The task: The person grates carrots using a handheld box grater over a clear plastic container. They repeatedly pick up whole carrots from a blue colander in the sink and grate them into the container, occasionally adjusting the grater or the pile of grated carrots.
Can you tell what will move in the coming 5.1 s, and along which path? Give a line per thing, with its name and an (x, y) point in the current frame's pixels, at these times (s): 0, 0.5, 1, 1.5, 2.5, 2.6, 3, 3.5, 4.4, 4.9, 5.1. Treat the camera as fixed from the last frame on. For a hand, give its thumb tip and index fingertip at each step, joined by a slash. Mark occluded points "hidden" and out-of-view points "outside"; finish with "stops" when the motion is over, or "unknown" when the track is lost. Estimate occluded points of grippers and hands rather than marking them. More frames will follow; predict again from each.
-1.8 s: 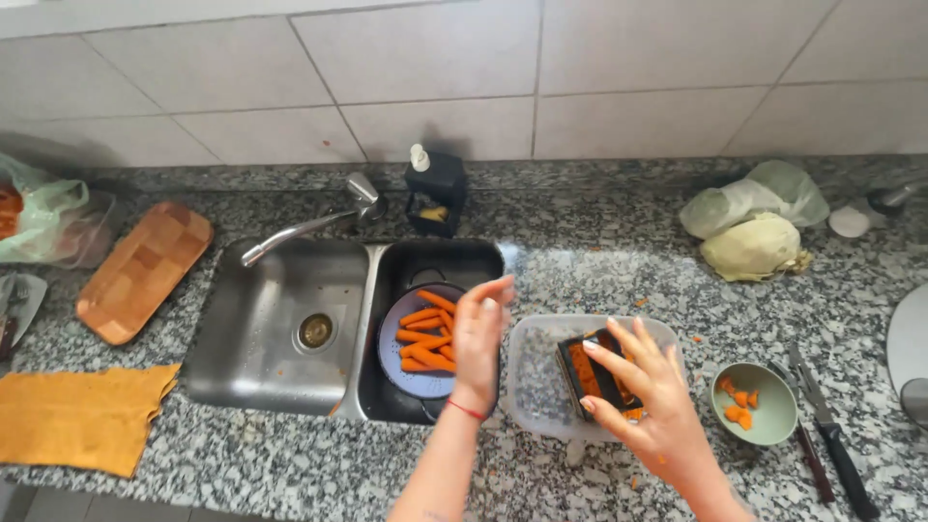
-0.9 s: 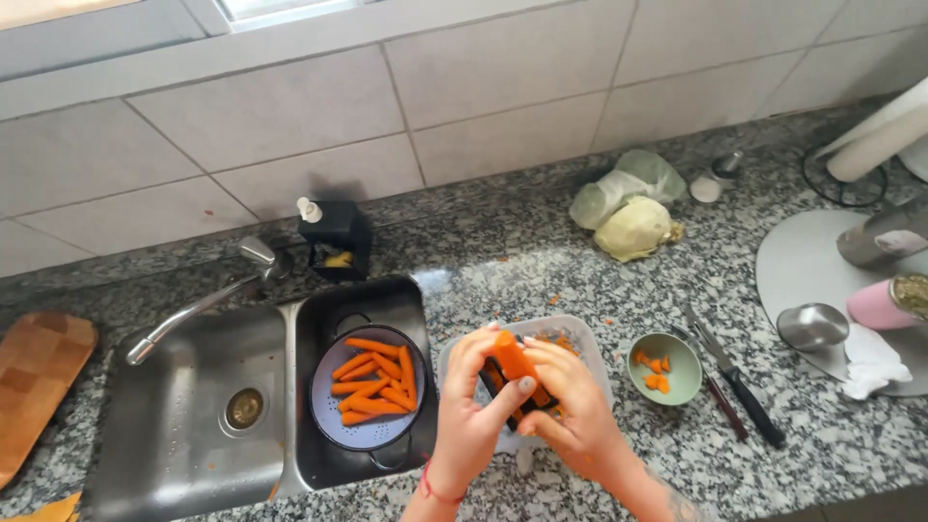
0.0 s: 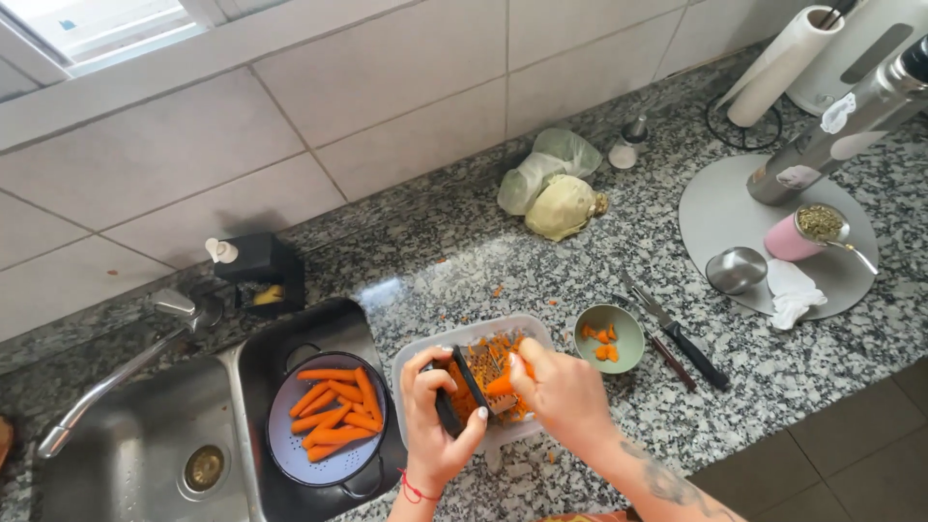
black-handled box grater: (471, 386) (460, 388) (439, 401) (453, 382) (445, 388) (444, 390) (443, 403) (434, 402) (439, 399) (446, 388) (439, 381)
peeled carrot: (509, 378) (499, 363) (470, 388) (494, 356) (496, 368) (486, 378) (491, 378) (468, 386) (466, 372) (479, 353) (455, 357)
left hand: (477, 400)/(451, 388) (466, 401)/(438, 400) (451, 412)/(424, 412) (459, 406)/(431, 406) (451, 410)/(423, 411) (451, 415)/(423, 414) (445, 416)/(418, 418) (446, 415)/(419, 415) (455, 406)/(427, 405) stops
right hand: (511, 356)/(532, 372) (497, 345)/(511, 361) (475, 360)/(493, 371) (494, 351)/(505, 361) (495, 359)/(506, 367) (487, 363)/(502, 374) (484, 356)/(499, 369) (468, 360)/(484, 371) (468, 345)/(470, 344) (471, 341)/(478, 342) (456, 349)/(461, 351)

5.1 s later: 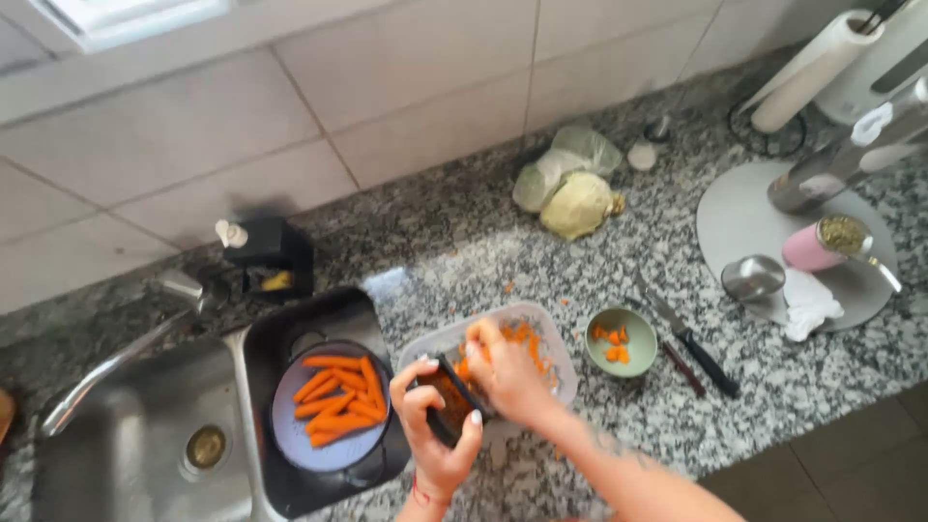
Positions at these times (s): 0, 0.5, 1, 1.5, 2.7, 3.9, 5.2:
peeled carrot: (468, 368) (479, 372) (489, 376) hidden (502, 374) (485, 362) hidden
right hand: (470, 360)/(475, 362) (481, 351)/(485, 359) (487, 360)/(490, 366) (484, 363)/(489, 363) (499, 366)/(500, 369) (487, 362)/(497, 377) (487, 357)/(509, 377)

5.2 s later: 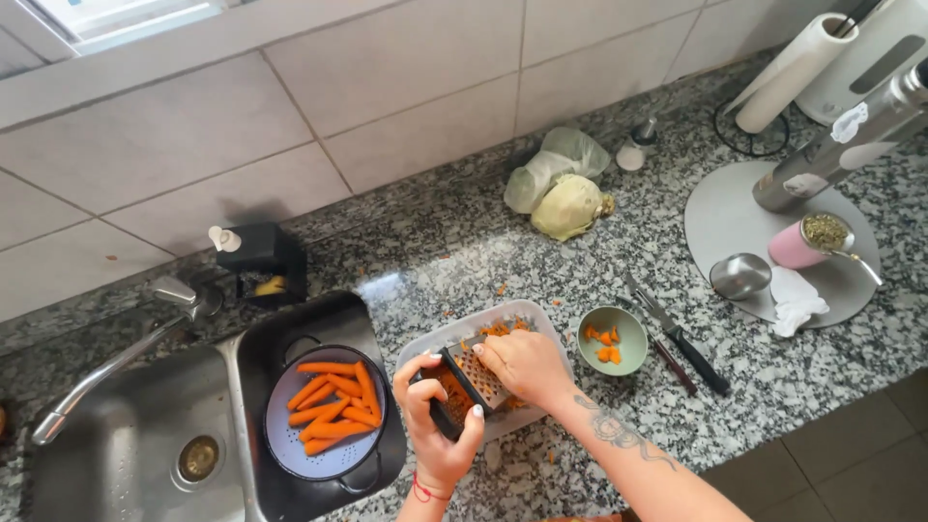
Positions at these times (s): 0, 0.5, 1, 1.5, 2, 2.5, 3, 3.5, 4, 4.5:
peeled carrot: hidden hidden hidden hidden (479, 357) (489, 370) (504, 369) hidden hidden hidden
right hand: (480, 342)/(503, 362) (485, 347)/(500, 362) (490, 343)/(504, 370) (480, 346)/(503, 375) (495, 356)/(473, 344) (487, 372)/(486, 361) (500, 369)/(499, 374) (500, 363)/(512, 378) (489, 367)/(503, 380) (490, 365)/(505, 380)

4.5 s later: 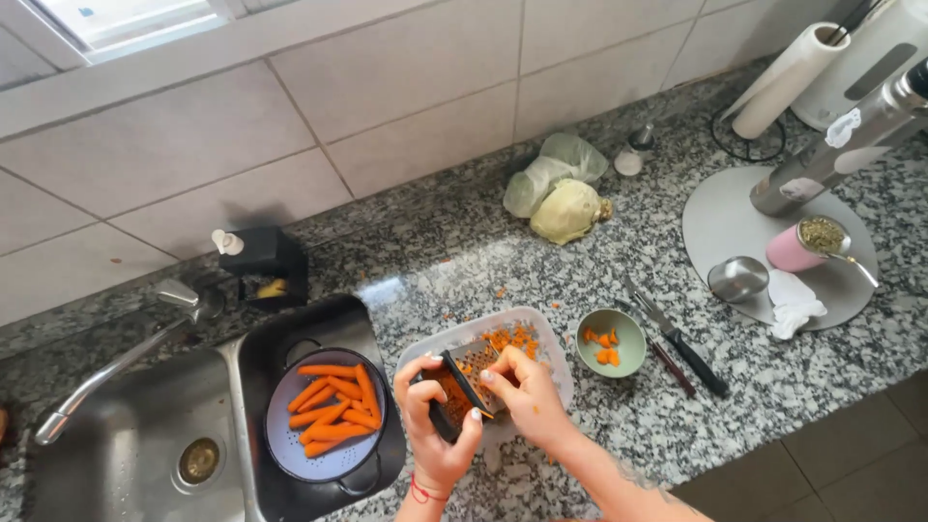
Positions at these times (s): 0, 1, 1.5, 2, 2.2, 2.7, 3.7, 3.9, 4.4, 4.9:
peeled carrot: hidden hidden hidden hidden hidden hidden (428, 375) (413, 361) (416, 379) (420, 398)
left hand: (472, 400)/(444, 397) (475, 401)/(447, 397) (474, 396)/(447, 392) (477, 401)/(457, 360) (475, 404)/(446, 360) (346, 385)/(335, 365) (388, 383)/(379, 362) (367, 375)/(367, 355) (424, 404)/(426, 384) (422, 410)/(415, 394)
right hand: (488, 364)/(504, 379) (490, 361)/(511, 378) (505, 351)/(522, 367) (590, 347)/(587, 329) (555, 376)/(564, 346) (473, 426)/(457, 365) (470, 377)/(461, 358) (525, 367)/(512, 347) (556, 366)/(547, 352) (555, 365)/(545, 351)

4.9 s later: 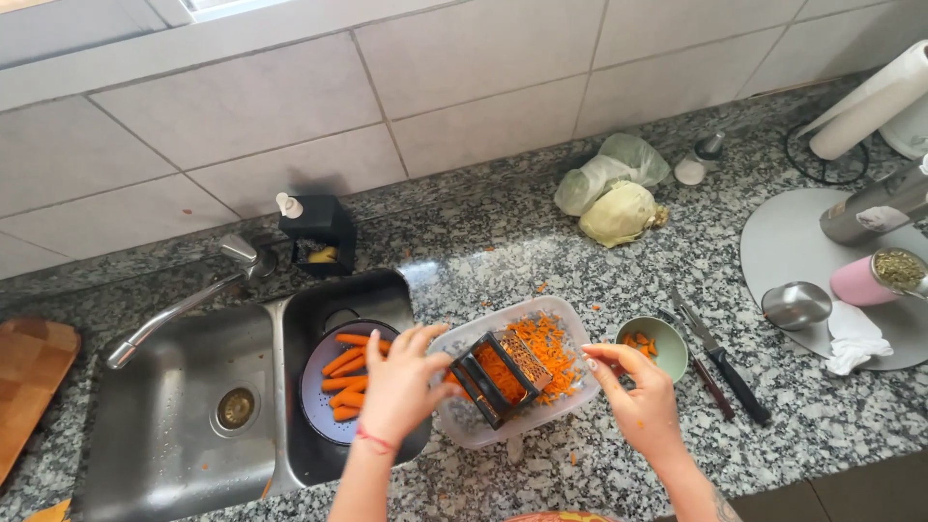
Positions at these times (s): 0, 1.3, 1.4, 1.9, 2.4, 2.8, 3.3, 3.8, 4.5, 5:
black-handled box grater: (500, 374) (518, 368) (511, 372) (512, 367) (506, 374) (504, 369) (504, 365) (502, 367) (510, 366) (500, 370)
peeled carrot: (451, 380) (567, 364) (559, 368) (548, 359) (545, 366) (536, 365) (535, 344) (528, 343) (550, 356) (535, 362)
left hand: (453, 391)/(447, 374) (533, 404)/(498, 367) (520, 390)/(493, 376) (517, 382)/(498, 372) (511, 380)/(494, 377) (509, 386)/(491, 379) (509, 385)/(490, 378) (508, 386)/(488, 381) (510, 386)/(492, 380) (501, 390)/(486, 389)
right hand: (593, 364)/(583, 350) (574, 364)/(574, 366) (566, 352)/(573, 372) (556, 330)/(566, 354) (545, 340)/(561, 363) (535, 342)/(556, 365) (533, 333)/(549, 352) (529, 328)/(548, 348) (541, 342)/(560, 361) (531, 348)/(551, 368)

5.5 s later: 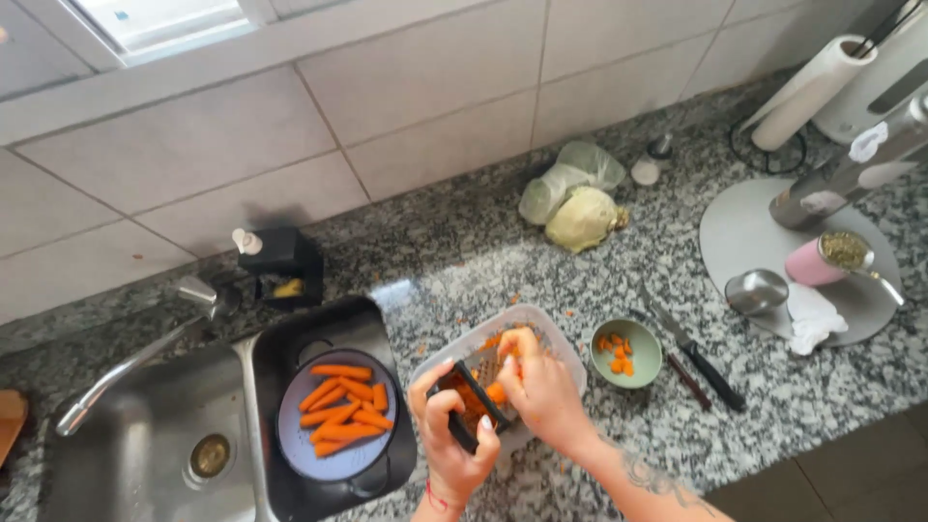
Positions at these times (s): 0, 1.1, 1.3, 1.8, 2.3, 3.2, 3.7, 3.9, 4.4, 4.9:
black-handled box grater: (471, 400) (484, 383) (478, 391) (481, 391) (487, 381) (481, 399) (484, 385) (485, 393) (483, 387) (484, 400)
peeled carrot: (499, 389) (496, 378) (495, 376) (503, 368) (511, 360) (495, 385) (510, 365) hidden hidden hidden
right hand: (512, 352)/(509, 348) (509, 343)/(512, 348) (496, 348)/(499, 352) (493, 345)/(495, 349) (512, 353)/(514, 358) (502, 365)/(499, 365) (508, 362)/(509, 369) (508, 364)/(509, 370) (503, 368)/(510, 381) (502, 367)/(504, 377)

